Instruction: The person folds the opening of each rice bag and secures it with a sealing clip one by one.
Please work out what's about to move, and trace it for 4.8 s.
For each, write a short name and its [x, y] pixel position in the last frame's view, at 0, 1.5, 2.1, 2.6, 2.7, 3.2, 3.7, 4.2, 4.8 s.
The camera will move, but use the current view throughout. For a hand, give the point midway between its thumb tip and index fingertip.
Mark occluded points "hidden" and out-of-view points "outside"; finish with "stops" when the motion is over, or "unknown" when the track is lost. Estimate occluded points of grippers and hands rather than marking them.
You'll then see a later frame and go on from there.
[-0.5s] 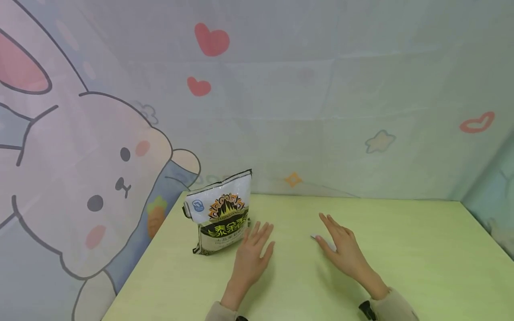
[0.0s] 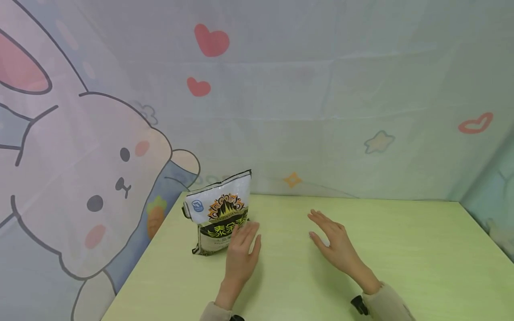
left hand: [258, 226] [220, 219] [207, 217] [197, 218] [194, 217] [188, 216] [190, 215] [193, 212] [198, 211]
right hand: [305, 221] [285, 209] [276, 206] [266, 204] [264, 203] [253, 197] [242, 189] [232, 185] [221, 186]

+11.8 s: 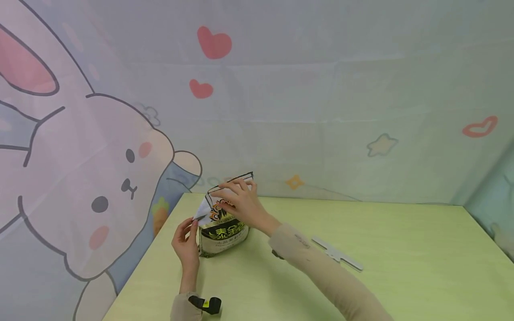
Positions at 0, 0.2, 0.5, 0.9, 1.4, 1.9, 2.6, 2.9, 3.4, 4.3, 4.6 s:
right hand: [216, 198] [218, 200] [222, 204] [229, 207] [236, 211] [245, 218] [261, 227] [269, 228] [282, 227] [304, 227] [309, 231]

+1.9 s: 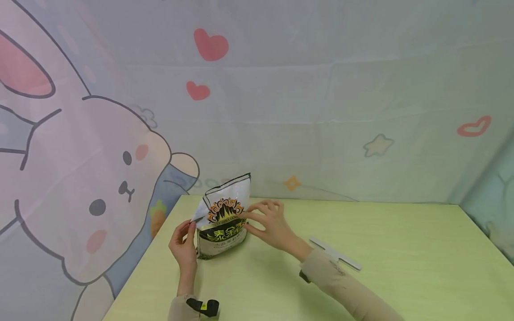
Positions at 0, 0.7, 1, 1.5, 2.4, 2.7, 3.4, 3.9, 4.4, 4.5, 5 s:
right hand: [243, 219] [259, 228] [267, 229] [280, 227] [302, 227] [307, 231] [315, 240] [317, 246] stops

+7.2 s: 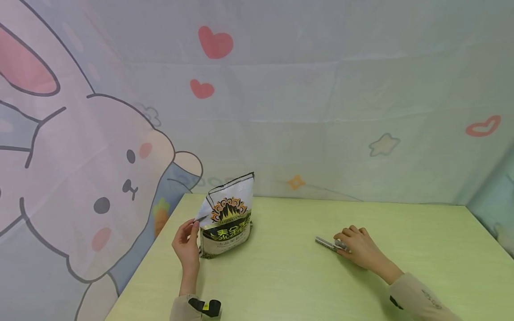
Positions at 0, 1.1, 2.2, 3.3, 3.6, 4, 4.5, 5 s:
white sealing clip: [341, 249] [340, 248] [337, 239] [315, 221] [311, 217] [308, 213] [300, 208] [290, 200]
right hand: [329, 240] [330, 240] [327, 234] [307, 215] [303, 211] [299, 208] [292, 203] [283, 195]

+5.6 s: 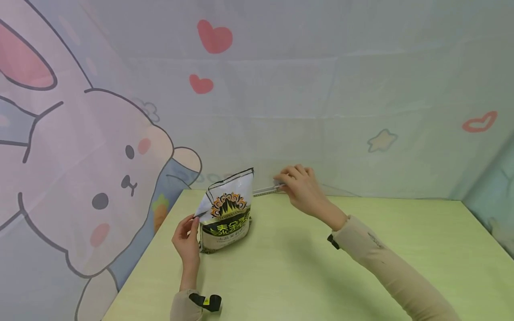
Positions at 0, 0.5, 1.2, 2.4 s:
white sealing clip: [279, 187] [272, 182] [261, 179] [233, 175]
right hand: [274, 182] [267, 178] [257, 174] [231, 172]

